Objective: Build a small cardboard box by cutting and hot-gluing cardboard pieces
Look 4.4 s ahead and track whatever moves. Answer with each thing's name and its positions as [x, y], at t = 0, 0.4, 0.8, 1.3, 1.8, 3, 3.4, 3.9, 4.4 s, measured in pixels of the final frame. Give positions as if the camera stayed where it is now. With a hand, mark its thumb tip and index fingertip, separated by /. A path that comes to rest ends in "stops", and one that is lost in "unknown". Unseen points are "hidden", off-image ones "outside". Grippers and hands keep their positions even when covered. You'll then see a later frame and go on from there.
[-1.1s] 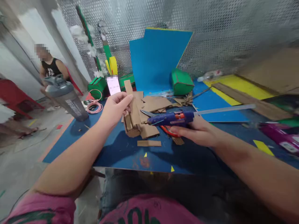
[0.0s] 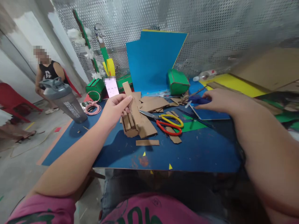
blue hot glue gun: [199, 100] [207, 108] stops
long cardboard strip: [132, 103] [138, 108] [155, 119] [163, 112] [166, 115] [159, 116] [158, 115] [156, 116] [153, 114]
cardboard tube-shaped box: [129, 124] [129, 124] [129, 124] [129, 124] [132, 123] [144, 118] [143, 119] [145, 119] [146, 119]
left hand: [135, 96]/[129, 105] [141, 102]/[134, 110] [158, 116]/[152, 125] [123, 101]/[124, 101] [133, 109]/[129, 109] [149, 112]/[137, 99] [145, 108]/[136, 100] [148, 112]/[135, 100] [151, 115]/[135, 100]
right hand: [194, 107]/[200, 104] [183, 97]/[190, 99] [162, 123]/[158, 123] [164, 115]/[160, 106] [167, 113]/[161, 104] [159, 121]/[153, 111] stops

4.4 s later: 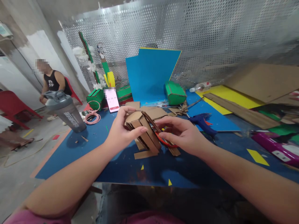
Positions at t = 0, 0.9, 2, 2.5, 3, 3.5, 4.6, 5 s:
long cardboard strip: [152, 126] [153, 126] [151, 125] [151, 127] [153, 127] [157, 126] [150, 114] [151, 113]
cardboard tube-shaped box: [144, 133] [144, 132] [146, 131] [147, 133] [150, 134] [166, 133] [166, 122] [167, 122]
left hand: [149, 128]/[134, 112] [151, 131]/[135, 114] [154, 143]/[148, 118] [155, 143]/[149, 124] [153, 141]/[146, 124] [145, 124]/[139, 113] [130, 108]/[132, 106] [132, 108]/[137, 108]
right hand: [156, 134]/[151, 125] [156, 135]/[152, 127] [159, 132]/[153, 130] [159, 133]/[152, 130] [159, 135]/[152, 129] [164, 134]/[162, 127] [163, 153]/[167, 111] [164, 153]/[170, 114]

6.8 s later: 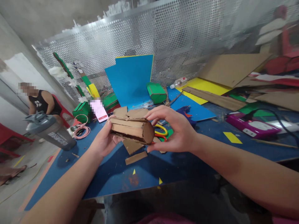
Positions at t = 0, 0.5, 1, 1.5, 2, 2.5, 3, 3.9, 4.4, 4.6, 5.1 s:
long cardboard strip: [130, 119] [128, 121] [129, 124] [129, 126] [130, 126] [130, 124] [129, 120] [130, 123] [131, 119] [131, 119] [133, 121]
cardboard tube-shaped box: [132, 129] [131, 131] [132, 134] [133, 136] [134, 137] [132, 135] [130, 128] [130, 131] [132, 128] [133, 128] [135, 130]
left hand: [111, 121]/[117, 116] [110, 121]/[115, 117] [111, 122]/[116, 117] [113, 123]/[117, 118] [113, 123]/[118, 118] [109, 123]/[114, 117] [122, 145]/[107, 121] [120, 156]/[109, 125] [123, 136]/[115, 118] [125, 135]/[119, 118] [125, 139]/[119, 121]
right hand: [145, 154]/[146, 124] [145, 156]/[146, 127] [145, 160]/[142, 129] [146, 160]/[142, 134] [147, 164]/[142, 136] [148, 159]/[144, 132] [148, 134]/[147, 117] [146, 139]/[145, 122] [151, 139]/[146, 121] [149, 142]/[145, 121] [148, 141]/[145, 123]

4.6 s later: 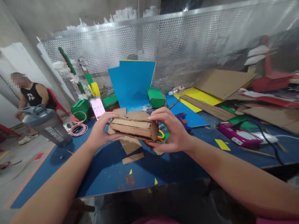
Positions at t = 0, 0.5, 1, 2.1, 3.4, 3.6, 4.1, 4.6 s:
left hand: [125, 135]/[120, 117] [125, 139]/[120, 120] [124, 137]/[117, 116] [124, 136]/[119, 117] [127, 146]/[120, 122] [126, 146]/[120, 122] [127, 145]/[121, 121] [125, 138]/[120, 118]
right hand: [148, 142]/[147, 122] [148, 142]/[146, 124] [148, 141]/[151, 119] [146, 145]/[151, 123] [142, 137]/[140, 125] [142, 139]/[140, 126] [144, 138]/[140, 126] [146, 132]/[143, 119]

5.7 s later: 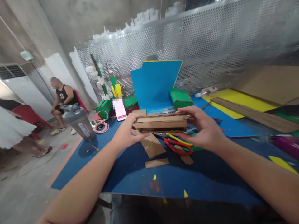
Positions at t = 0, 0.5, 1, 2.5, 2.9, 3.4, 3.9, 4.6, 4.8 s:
cardboard tube-shaped box: [160, 124] [161, 127] [162, 130] [161, 135] [161, 138] [163, 139] stops
left hand: [150, 133]/[146, 118] [148, 136]/[147, 121] [149, 136]/[151, 121] [157, 138]/[163, 129] [162, 145]/[164, 128] [164, 149]/[165, 130] [165, 148]/[165, 129] [163, 147]/[164, 125] [162, 147]/[163, 125]
right hand: [175, 131]/[177, 111] [172, 138]/[174, 118] [171, 142]/[174, 123] [167, 149]/[165, 125] [167, 150]/[164, 130] [169, 154]/[166, 131] [168, 151]/[166, 129] stops

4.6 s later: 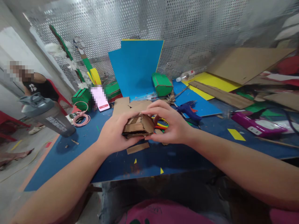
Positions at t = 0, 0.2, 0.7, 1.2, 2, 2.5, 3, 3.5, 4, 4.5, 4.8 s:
cardboard tube-shaped box: [139, 126] [139, 126] [139, 126] [139, 127] [138, 128] [133, 136] [126, 137] [117, 123] [110, 118] [114, 118] [115, 119]
scissors with red and yellow handles: [160, 124] [160, 124] [160, 124] [160, 124] [160, 124] [160, 124] [160, 124] [153, 127] [151, 116] [155, 115] [154, 115]
left hand: [140, 135]/[139, 113] [139, 135]/[139, 114] [141, 134]/[141, 116] [143, 138]/[142, 115] [141, 137]/[142, 118] [135, 134]/[139, 124] [138, 127]/[139, 124] [118, 107]/[115, 107] [111, 105]/[106, 103] [121, 114]/[111, 107] [124, 116]/[113, 106]
right hand: [145, 138]/[138, 115] [145, 138]/[138, 115] [145, 139]/[139, 117] [145, 142]/[141, 116] [144, 140]/[143, 121] [149, 137]/[140, 140] [150, 129]/[141, 117] [152, 129]/[155, 122] [153, 124]/[158, 121] [153, 123]/[154, 116] [156, 121]/[152, 115]

